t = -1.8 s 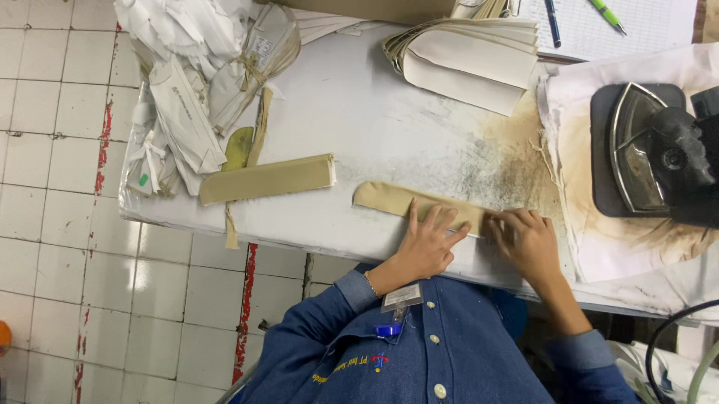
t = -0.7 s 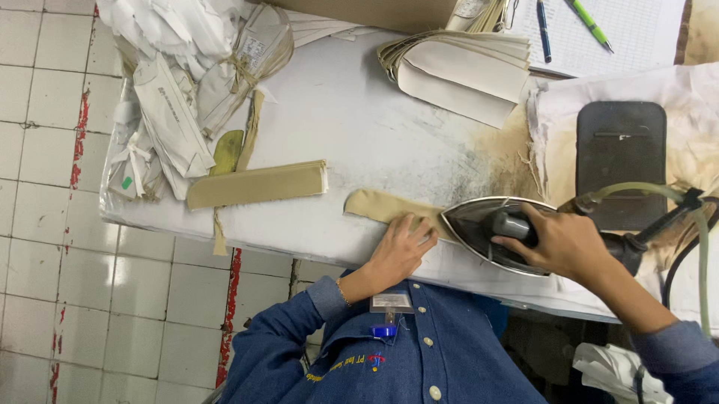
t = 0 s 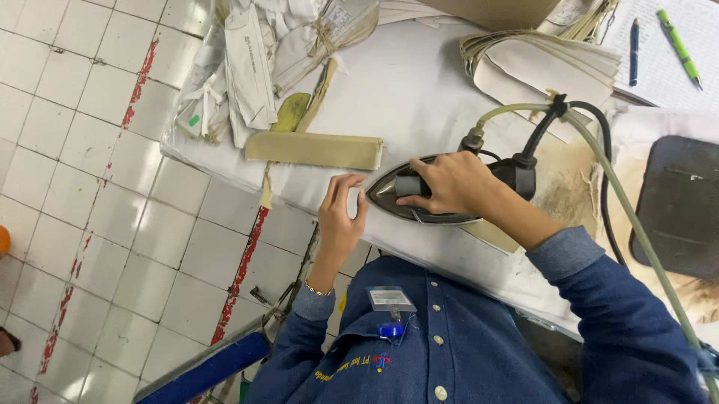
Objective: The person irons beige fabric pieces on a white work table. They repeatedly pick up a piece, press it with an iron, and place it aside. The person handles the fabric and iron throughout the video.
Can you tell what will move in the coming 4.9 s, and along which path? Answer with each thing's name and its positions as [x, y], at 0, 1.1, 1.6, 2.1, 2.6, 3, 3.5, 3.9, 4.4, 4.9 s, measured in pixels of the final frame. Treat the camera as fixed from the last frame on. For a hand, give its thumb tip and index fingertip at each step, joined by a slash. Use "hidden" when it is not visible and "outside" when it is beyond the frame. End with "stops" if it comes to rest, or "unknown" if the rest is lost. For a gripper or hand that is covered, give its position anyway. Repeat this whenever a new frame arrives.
black steam iron: [440, 191] [552, 275] [709, 227] [700, 214] [700, 214] [700, 214] [700, 214] [700, 214] [700, 214] [708, 221]
beige fabric piece: [455, 218] [480, 218] [464, 213] [459, 209] [318, 156] [321, 158] [309, 154] stops
beige fabric piece: [541, 76] [541, 76] [541, 76] [541, 76] [541, 76] [532, 77] [552, 77] [542, 67] [516, 143] [444, 222]
beige fabric piece: hidden hidden hidden hidden hidden hidden hidden hidden [530, 101] [495, 128]
left hand: [362, 197]/[366, 184] [448, 200]/[455, 191] [422, 189]/[427, 182] [428, 186]/[427, 191] [267, 142]/[252, 128] [289, 151]/[269, 138] [480, 172]/[509, 150] [454, 182]/[464, 154] [484, 176]/[504, 160] [416, 222]/[435, 207]
right hand: [403, 211]/[417, 173] [551, 280]/[571, 254] [718, 211]/outside [502, 232]/[507, 221] [370, 153]/[374, 145] [512, 96]/[524, 82] [560, 110]/[560, 107] [533, 84]/[539, 79] [514, 161]/[513, 155] outside

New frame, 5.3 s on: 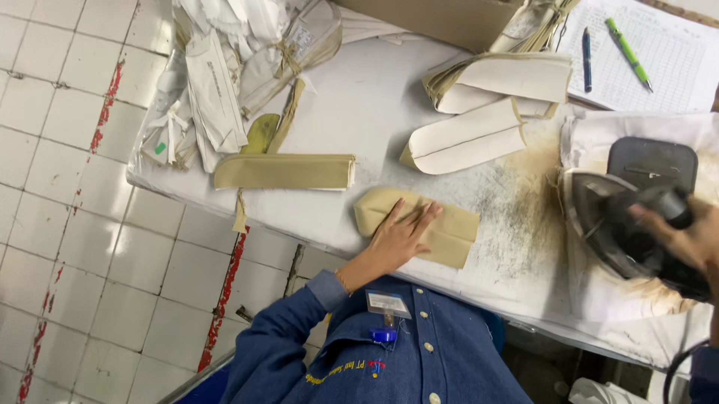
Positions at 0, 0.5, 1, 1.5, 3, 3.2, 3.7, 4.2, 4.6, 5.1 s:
black steam iron: [631, 230] [488, 232] [445, 222] [512, 264] [643, 223] [643, 223] [643, 223] [643, 223] [643, 223] [651, 225]
beige fabric piece: [417, 226] [420, 215] [404, 238] [404, 238] [453, 253] [448, 252] [402, 237] [400, 236] [404, 232] [411, 235]
left hand: [430, 254]/[440, 211] [396, 219]/[383, 186] [354, 206]/[348, 188] [368, 214]/[362, 199] [384, 220]/[386, 207] [387, 226]/[378, 205] [366, 204]/[360, 199] [378, 228]/[388, 206] [426, 255]/[439, 237] [445, 271]/[457, 250]
right hand: [640, 210]/[668, 198] [467, 240]/[485, 209] [437, 236]/[431, 201] [522, 272]/[512, 238] [500, 253]/[495, 250] [510, 254]/[516, 237] [473, 239]/[481, 237] [440, 266]/[445, 230] [462, 270]/[464, 238] [664, 173]/[647, 210]

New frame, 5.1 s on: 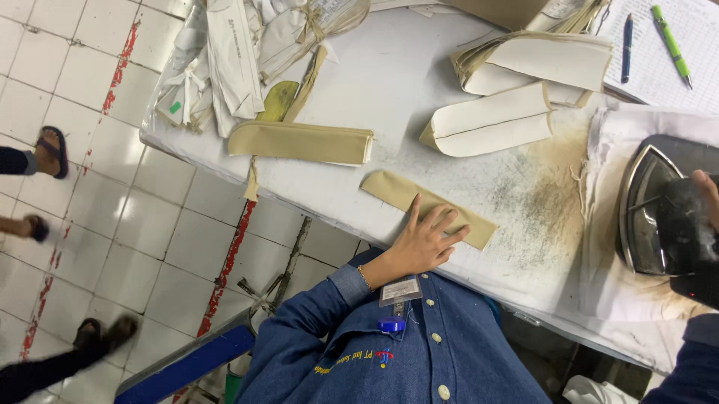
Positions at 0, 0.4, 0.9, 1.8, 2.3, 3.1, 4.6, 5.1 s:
black steam iron: [676, 219] [580, 249] [456, 200] [475, 205] [654, 260] [695, 208] stops
beige fabric piece: [429, 208] [423, 204] [384, 187] [384, 187] [453, 201] [437, 207] [292, 145] [292, 145]
beige fabric piece: [489, 120] [489, 120] [489, 120] [489, 120] [489, 120] [489, 120] [441, 200] [441, 196]
left hand: [454, 254]/[468, 233] [454, 252]/[468, 231] [365, 196]/[362, 178] [334, 167]/[333, 153] [393, 175]/[396, 162] [394, 190]/[390, 191] [418, 186]/[428, 165] [454, 230]/[471, 182]
right hand: [694, 169]/[669, 207] [584, 259]/[603, 237] [429, 199]/[449, 175] [470, 210]/[474, 171] [655, 238]/[671, 233] [471, 220]/[473, 214] [508, 207]/[504, 187] [717, 164]/[712, 198]

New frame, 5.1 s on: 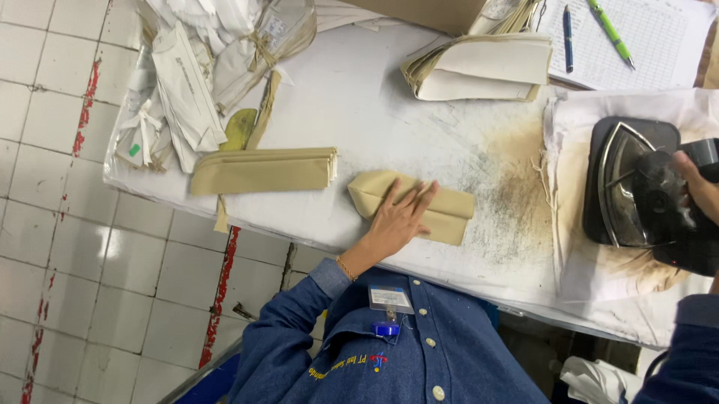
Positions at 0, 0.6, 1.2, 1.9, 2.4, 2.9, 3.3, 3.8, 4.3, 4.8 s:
black steam iron: [657, 191] [496, 217] [419, 206] [524, 258] [649, 193] [640, 191] stops
beige fabric piece: [412, 206] [411, 203] [383, 204] [414, 206] [424, 205] [446, 224] [451, 206] [418, 208] stops
left hand: [430, 237]/[438, 191] [417, 224]/[407, 175] [347, 209]/[339, 191] [368, 208]/[352, 198] [372, 190]/[366, 191] [402, 207]/[404, 200] [379, 209]/[376, 180] [366, 187]/[358, 174] [377, 211]/[390, 187] [377, 215]/[389, 190]
right hand: [667, 144]/[668, 176] [476, 227]/[494, 194] [396, 227]/[402, 185] [545, 254]/[520, 235] [648, 176]/[687, 164] [474, 238]/[480, 220] [507, 234]/[519, 211] [476, 222]/[483, 218] [437, 251]/[437, 217] [453, 241]/[458, 217]

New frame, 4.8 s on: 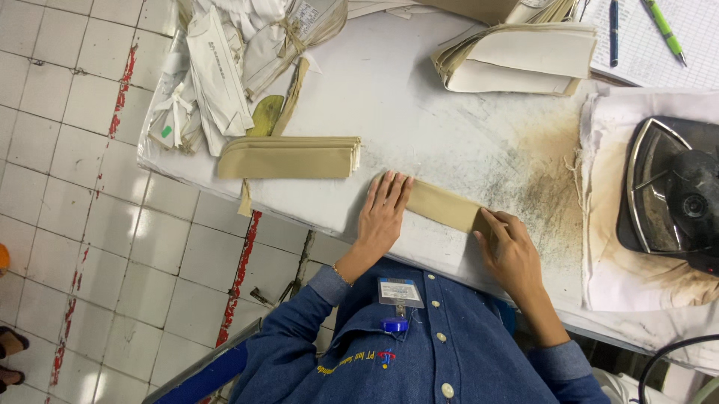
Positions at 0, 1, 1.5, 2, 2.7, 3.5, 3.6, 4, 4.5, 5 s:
black steam iron: [680, 193] [689, 199] [593, 219] [471, 204] [418, 207] [663, 245] [690, 222] [674, 206] stops
beige fabric piece: [439, 204] [439, 205] [434, 204] [403, 191] [449, 219] [445, 206] [443, 204] [439, 205] [301, 169] [292, 169]
left hand: [399, 209]/[412, 184] [462, 254]/[483, 233] [465, 253]/[482, 229] [394, 213]/[391, 198] [346, 206]/[342, 196] [396, 208]/[398, 188] [395, 201]/[396, 189] [395, 183]/[393, 180] [251, 166]/[218, 147] [252, 176]/[217, 171]
right hand: [476, 241]/[482, 217] [710, 139]/outside [601, 234]/[616, 209] [456, 211]/[476, 177] [418, 208]/[409, 171] [660, 214]/[680, 219] [693, 197]/outside [581, 203]/[603, 176] [359, 169]/[365, 162] [493, 83]/[496, 72]

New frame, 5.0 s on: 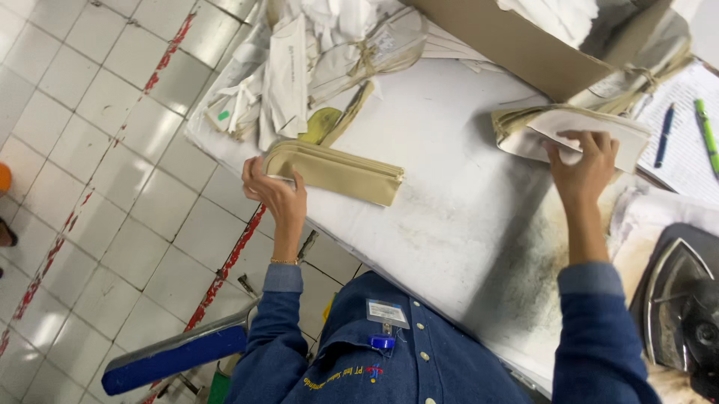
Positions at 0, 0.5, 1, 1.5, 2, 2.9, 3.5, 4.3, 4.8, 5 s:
black steam iron: [688, 309] [688, 309] [688, 309] [701, 318] [572, 305] [506, 281] [682, 341] [705, 325] stops
beige fabric piece: [579, 135] [583, 175] [484, 247] [457, 256] [465, 249] [448, 241] [478, 259] [485, 292] [509, 291] [507, 291]
beige fabric piece: hidden [546, 144] [569, 168] stops
left hand: [292, 175]/[264, 164] [451, 239]/[451, 225] [493, 255]/[502, 264] [456, 275]/[481, 245] [465, 276]/[488, 233] [405, 232]/[405, 217] [430, 237]/[419, 228] [466, 265]/[464, 260] [450, 266]/[444, 244] [440, 260]/[438, 256]
right hand: [543, 147]/[550, 139] [600, 167]/[599, 164] [507, 271]/[498, 261] [718, 260]/[687, 292] [549, 307]/[567, 288] [502, 285]/[499, 244] [688, 308]/[699, 295] [515, 309]/[516, 297] [559, 326]/[591, 299] [551, 320]/[567, 311]

